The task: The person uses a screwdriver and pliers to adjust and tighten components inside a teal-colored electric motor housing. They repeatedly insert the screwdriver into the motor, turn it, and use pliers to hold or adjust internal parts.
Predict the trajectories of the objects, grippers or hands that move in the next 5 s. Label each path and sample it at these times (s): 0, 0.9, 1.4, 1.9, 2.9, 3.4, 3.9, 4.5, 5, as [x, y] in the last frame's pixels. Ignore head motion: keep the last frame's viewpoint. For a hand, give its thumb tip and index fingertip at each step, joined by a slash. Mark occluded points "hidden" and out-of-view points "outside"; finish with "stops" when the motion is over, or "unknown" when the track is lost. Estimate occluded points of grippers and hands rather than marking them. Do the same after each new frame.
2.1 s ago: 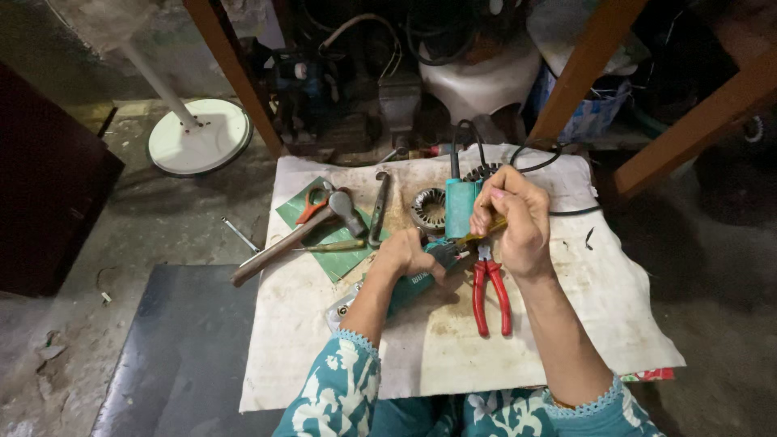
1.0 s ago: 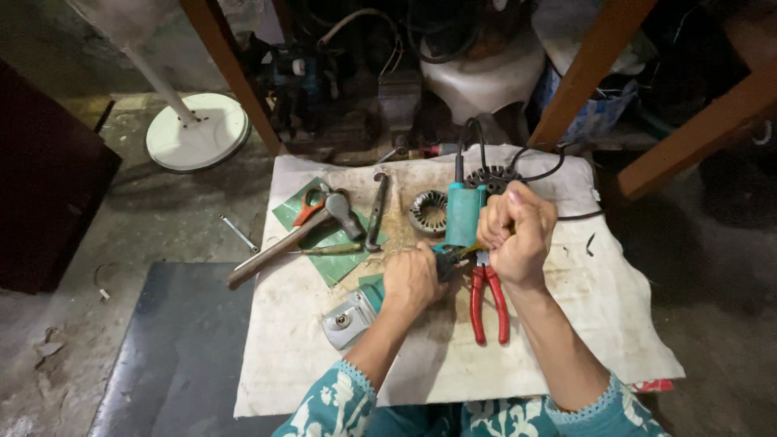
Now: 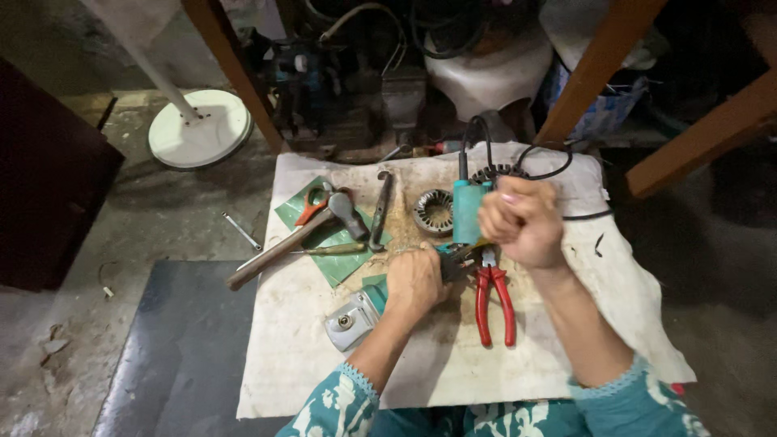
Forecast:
yellow-handled screwdriver: [481, 243] [519, 269] [474, 309] [437, 296] stops
olive-handled screwdriver: [330, 250] [325, 248] [409, 216] [491, 229] [483, 236] [478, 233] [465, 231] [461, 235] [468, 234]
left hand: [458, 284]/[424, 256] [361, 258]/[353, 248] [411, 231]/[409, 217] [468, 245]/[447, 189] [425, 272]/[412, 265] [423, 273]/[412, 264] [424, 272]/[411, 252] [441, 299]/[409, 254] [439, 298]/[409, 253]
right hand: [510, 194]/[522, 219] [592, 228]/[573, 239] [507, 255]/[527, 231] [488, 222]/[488, 216] [475, 219]/[499, 232] [463, 201]/[464, 205] [499, 188]/[481, 222] [483, 188]/[474, 223] [505, 178]/[489, 216]

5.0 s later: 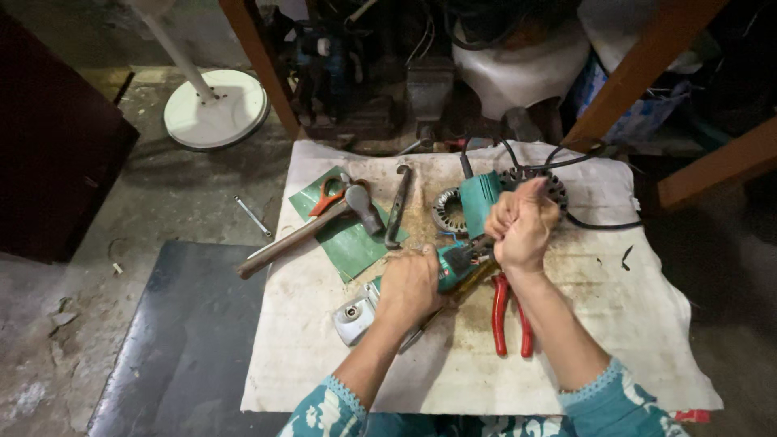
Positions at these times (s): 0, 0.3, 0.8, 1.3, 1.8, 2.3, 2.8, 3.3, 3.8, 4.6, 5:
left hand: [452, 302]/[422, 253] [453, 294]/[421, 251] [448, 288]/[424, 252] [455, 303]/[424, 252] [455, 305]/[422, 251] [455, 302]/[424, 258] [448, 283]/[427, 255] [452, 289]/[426, 252] [451, 289]/[426, 255] [446, 287]/[425, 256] [454, 305]/[425, 253]
right hand: [533, 181]/[512, 220] [522, 182]/[496, 207] [494, 197]/[488, 218] [525, 180]/[503, 226] [533, 192]/[507, 236] [525, 188]/[508, 231] [494, 192]/[492, 231] [493, 191]/[499, 230] [481, 196]/[499, 226] [476, 206]/[488, 208] [465, 231]/[498, 221]

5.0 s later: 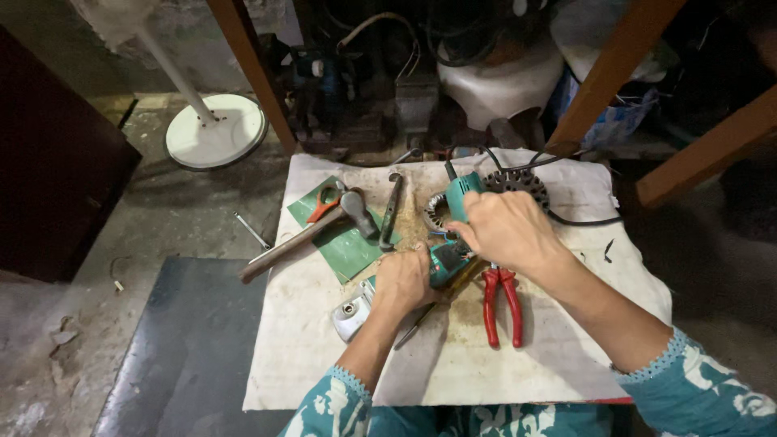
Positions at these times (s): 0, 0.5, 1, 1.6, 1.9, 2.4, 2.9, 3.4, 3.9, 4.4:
olive-handled screwdriver: [474, 237] [469, 239] [468, 236] [473, 233] [462, 230] [471, 230] [468, 233] [467, 230] [466, 232] [461, 227]
left hand: [446, 301]/[417, 253] [445, 297]/[418, 259] [438, 275]/[419, 253] [449, 298]/[419, 260] [449, 293]/[420, 256] [447, 295]/[418, 252] [450, 295]/[418, 257] [445, 293]/[420, 261] [448, 295]/[419, 262] [463, 249]/[461, 231]
right hand: [452, 226]/[483, 216] [468, 231]/[483, 217] [475, 184]/[470, 220] [491, 174]/[507, 216] [463, 185]/[462, 228] [489, 166]/[495, 208] [484, 170]/[470, 191] [461, 182]/[460, 188] [503, 156]/[484, 201] [468, 173]/[469, 219]

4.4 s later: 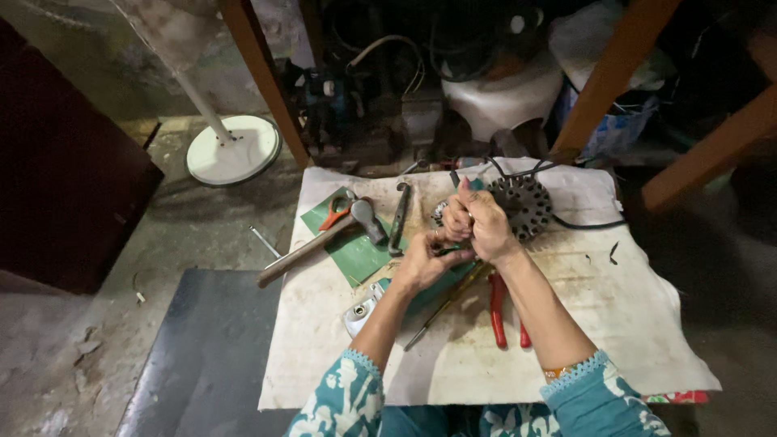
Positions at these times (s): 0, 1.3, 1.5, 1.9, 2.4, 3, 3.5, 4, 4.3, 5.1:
olive-handled screwdriver: [463, 231] [466, 227] [471, 224] [467, 230] [463, 221] [464, 225] [463, 225] [464, 230] [471, 231] [519, 239]
left hand: [467, 252]/[464, 236] [466, 242]/[468, 235] [463, 246]/[465, 237] [467, 248]/[469, 237] [463, 243]/[463, 234] [465, 247]/[466, 231] [462, 246]/[460, 238] [456, 269]/[460, 230] [459, 268]/[445, 236] [464, 261]/[455, 244]
right hand: [468, 179]/[470, 223] [465, 172]/[471, 211] [482, 181]/[467, 212] [490, 175]/[484, 221] [446, 213]/[468, 199] [472, 222]/[468, 215] [448, 228]/[462, 204] [466, 236]/[466, 219] [466, 231]/[475, 215] [539, 239]/[543, 230]

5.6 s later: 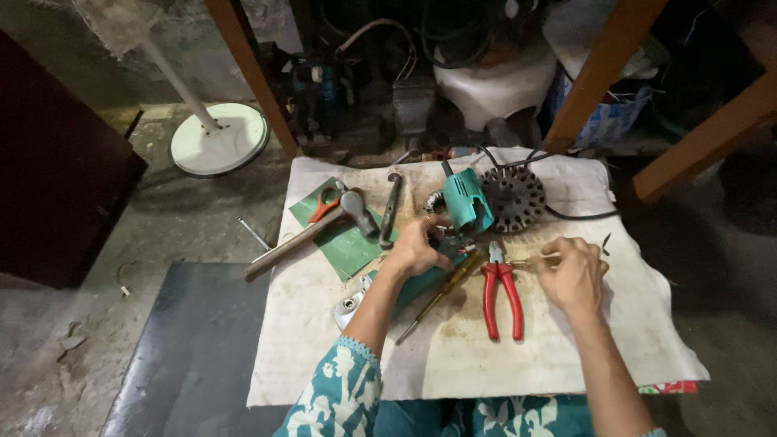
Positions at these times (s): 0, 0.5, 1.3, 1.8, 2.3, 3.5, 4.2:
right hand: [534, 262]/[545, 252] [496, 253]/[503, 246] [461, 248]/[456, 242] [451, 241]/[462, 237] [454, 242]/[457, 239] stops

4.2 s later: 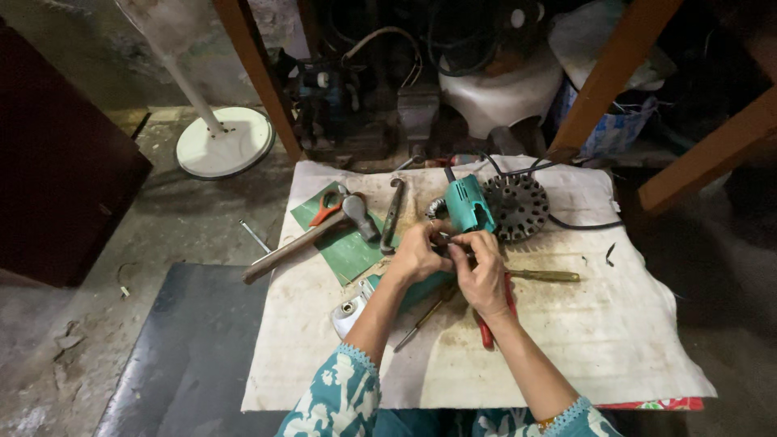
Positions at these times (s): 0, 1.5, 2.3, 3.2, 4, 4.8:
left hand: [452, 266]/[451, 234] [453, 268]/[450, 234] [453, 268]/[450, 234] [451, 271]/[454, 231] [444, 248]/[442, 234] [450, 264]/[444, 240]
right hand: [456, 246]/[458, 242] [457, 246]/[457, 244] [459, 249]/[458, 245] [461, 247]/[466, 247] [531, 260]/[540, 258] [503, 255]/[512, 256]

